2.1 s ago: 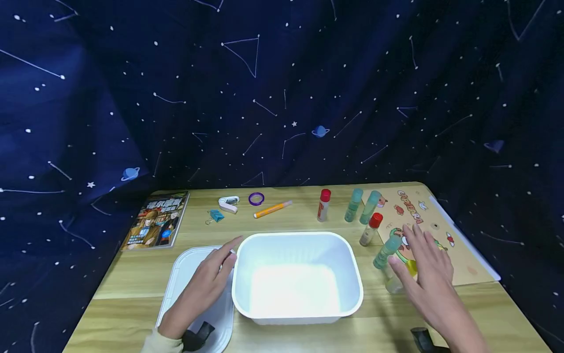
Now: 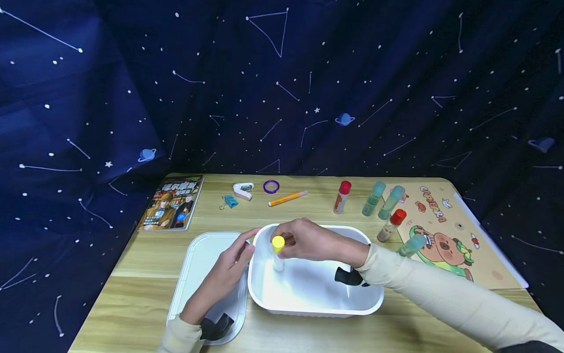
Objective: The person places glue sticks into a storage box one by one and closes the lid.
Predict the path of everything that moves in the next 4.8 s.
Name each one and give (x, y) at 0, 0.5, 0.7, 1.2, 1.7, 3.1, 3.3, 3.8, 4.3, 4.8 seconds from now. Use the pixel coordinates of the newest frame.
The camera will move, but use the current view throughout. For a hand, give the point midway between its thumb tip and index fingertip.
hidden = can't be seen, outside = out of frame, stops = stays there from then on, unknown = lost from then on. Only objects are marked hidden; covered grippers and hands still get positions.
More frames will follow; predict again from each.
teal glue stick: (412, 246) (412, 246) (412, 246) (412, 246) (412, 246) (418, 222) (397, 221) (308, 251) (277, 275) (274, 278)
right hand: (278, 253) (275, 254) (275, 254) (294, 247) (409, 231) (427, 214) (406, 211) (310, 248) (277, 278) (275, 282)

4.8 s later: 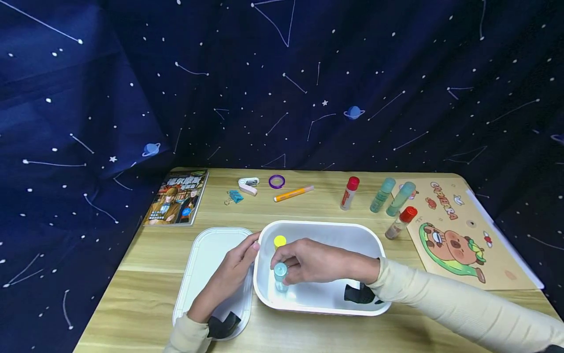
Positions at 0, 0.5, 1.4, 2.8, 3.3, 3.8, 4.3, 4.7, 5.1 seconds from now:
red-capped glue stick: (402, 223) (402, 223) (402, 223) (404, 208) (380, 205) (321, 230) (306, 249) (306, 253) (305, 254)
right hand: (281, 281) (281, 281) (399, 217) (410, 202) (384, 196) (324, 227) (309, 252) (307, 258) (306, 258)

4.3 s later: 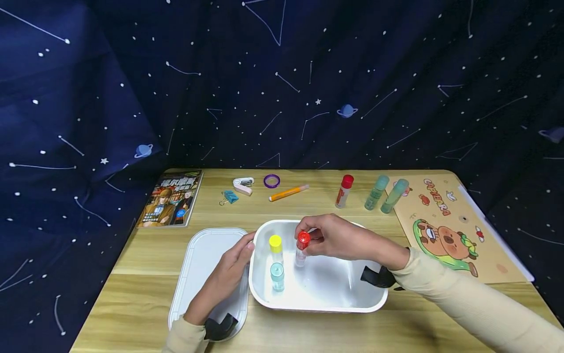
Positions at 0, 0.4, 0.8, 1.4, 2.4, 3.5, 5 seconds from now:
teal glue stick: (395, 196) (395, 196) (395, 196) (395, 196) (395, 196) (409, 184) (309, 284)
right hand: (304, 251) (303, 256) (302, 256) (310, 248) (415, 192) (412, 173) (307, 287)

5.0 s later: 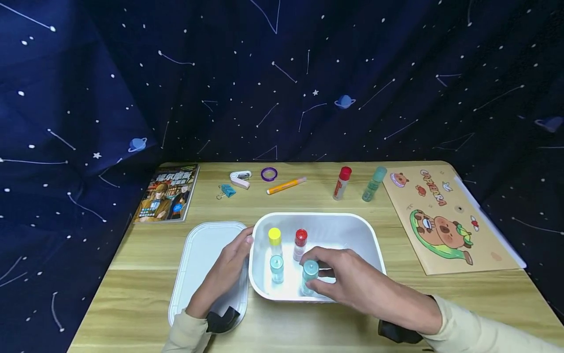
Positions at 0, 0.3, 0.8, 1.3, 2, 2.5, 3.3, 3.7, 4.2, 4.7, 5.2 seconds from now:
teal glue stick: (375, 184) (375, 184) (375, 184) (375, 184) (375, 184) (375, 184) (380, 181) (385, 178) (349, 224) (333, 240) (331, 246)
right hand: (307, 280) (305, 277) (304, 271) (303, 274) (400, 188) (387, 179) (388, 169) (391, 166) (353, 217) (336, 239) (333, 246)

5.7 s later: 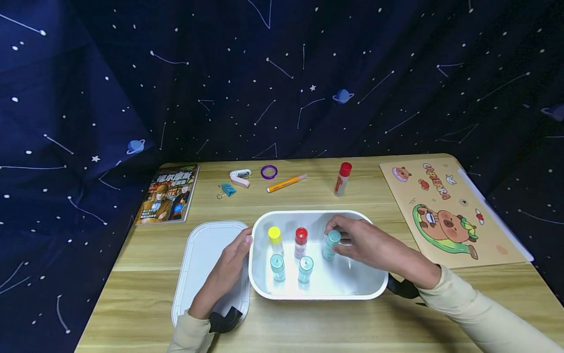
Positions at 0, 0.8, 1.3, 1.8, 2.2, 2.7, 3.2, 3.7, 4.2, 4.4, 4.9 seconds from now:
crimson-capped glue stick: (343, 179) (343, 179) (343, 179) (343, 179) (343, 180) (372, 171) (379, 222) (345, 254) (336, 264) stops
right hand: (334, 246) (334, 237) (376, 185) (358, 174) (346, 174) (375, 164) (379, 216) (344, 257) (337, 268) stops

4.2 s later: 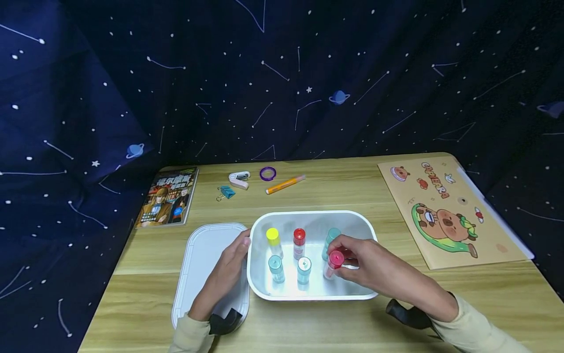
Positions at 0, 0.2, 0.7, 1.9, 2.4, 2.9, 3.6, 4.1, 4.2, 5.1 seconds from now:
white storage box lid: (211, 276) (211, 276) (211, 276) (211, 276) (211, 276) (214, 279) (196, 285) (270, 223) (289, 225) (315, 253)
left hand: (255, 234) (255, 234) (256, 235) (196, 228) (186, 265) (182, 271) (170, 268) (255, 249) (278, 257) (253, 230)
right hand: (334, 268) (333, 269) (333, 270) (379, 237) stops

